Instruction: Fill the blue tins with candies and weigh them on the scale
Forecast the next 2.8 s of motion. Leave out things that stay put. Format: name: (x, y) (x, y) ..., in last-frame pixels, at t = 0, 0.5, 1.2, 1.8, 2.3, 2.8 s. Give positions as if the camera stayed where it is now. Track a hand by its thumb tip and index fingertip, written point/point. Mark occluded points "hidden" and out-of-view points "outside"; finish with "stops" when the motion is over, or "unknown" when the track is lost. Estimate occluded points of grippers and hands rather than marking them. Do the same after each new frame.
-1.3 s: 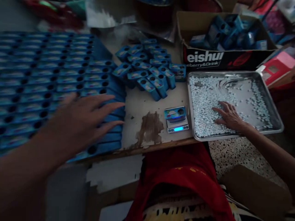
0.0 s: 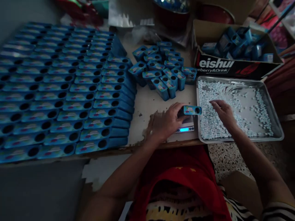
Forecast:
blue candy tin: (192, 112) (206, 105) (184, 113) (184, 113) (184, 113) (163, 90)
left hand: (187, 113)/(190, 106) (200, 102)/(209, 100) (180, 119)/(171, 104) (161, 117)/(158, 108) (176, 118)/(168, 104) (163, 98)/(164, 86)
right hand: (211, 103)/(209, 105) (215, 101)/(212, 106) (212, 119)/(212, 111) (213, 117)/(217, 115) (209, 116)/(215, 115) (193, 92)/(190, 92)

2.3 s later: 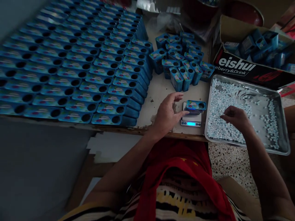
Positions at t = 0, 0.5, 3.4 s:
blue candy tin: (195, 107) (183, 80) (143, 39)
left hand: (186, 111)/(182, 94) (180, 88)/(184, 75) (175, 111)/(179, 93)
right hand: (218, 115)/(224, 116) (207, 88)/(204, 89) (229, 112)/(227, 115)

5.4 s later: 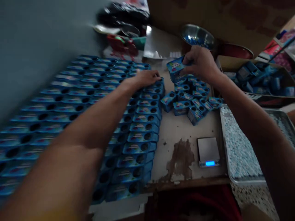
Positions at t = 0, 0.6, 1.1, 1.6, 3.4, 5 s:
blue candy tin: (177, 69) (220, 153) (220, 153) (221, 150) (216, 149) (223, 151)
right hand: (178, 73)/(186, 69) (233, 156)/(232, 149) (231, 149)/(230, 142) (262, 135)/(254, 141) (241, 143)/(238, 141) (242, 128)/(237, 122)

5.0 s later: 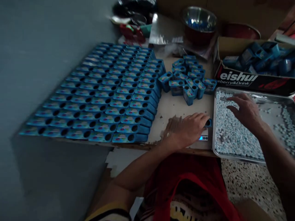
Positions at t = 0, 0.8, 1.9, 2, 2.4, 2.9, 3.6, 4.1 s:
blue candy tin: (206, 123) (161, 54) (157, 59) stops
blue candy tin: (188, 95) (187, 93) (197, 124) (199, 124) stops
left hand: (203, 128)/(208, 120) (163, 56)/(166, 50) (151, 131)/(162, 128) (159, 133)/(170, 129) (159, 137)/(170, 133) (175, 128)/(179, 120) (188, 129)/(190, 114) (195, 131)/(194, 113)
right hand: (228, 105)/(226, 100) (185, 90)/(185, 92) (200, 125)/(204, 125) (204, 126)/(207, 125) (220, 130)/(220, 117) (243, 116)/(238, 120) (230, 120)/(229, 120) (212, 116)/(213, 115)

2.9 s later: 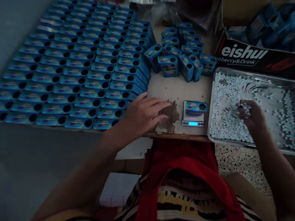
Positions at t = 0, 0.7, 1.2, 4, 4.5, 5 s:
left hand: (166, 114)/(171, 105) (182, 116)/(184, 98) (190, 118)/(189, 98) (159, 113)/(153, 99) (168, 114)/(163, 99) (183, 116)/(177, 99)
right hand: (243, 102)/(237, 107) (228, 107)/(228, 106) (209, 100)/(210, 98) (219, 91)/(216, 92) (215, 99)/(215, 97) (207, 100)/(204, 99)

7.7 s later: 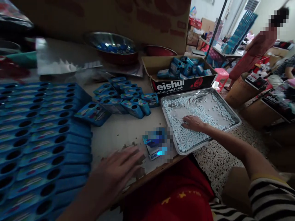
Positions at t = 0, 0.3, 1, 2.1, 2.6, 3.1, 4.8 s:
blue candy tin: (133, 109) (133, 109) (133, 109) (133, 109) (133, 109) hidden (157, 146)
left hand: (131, 168)/(143, 154) (115, 168)/(123, 158) (138, 153)/(136, 142) (146, 147)/(141, 136) (140, 147)/(134, 130) (158, 142)/(155, 128) unknown

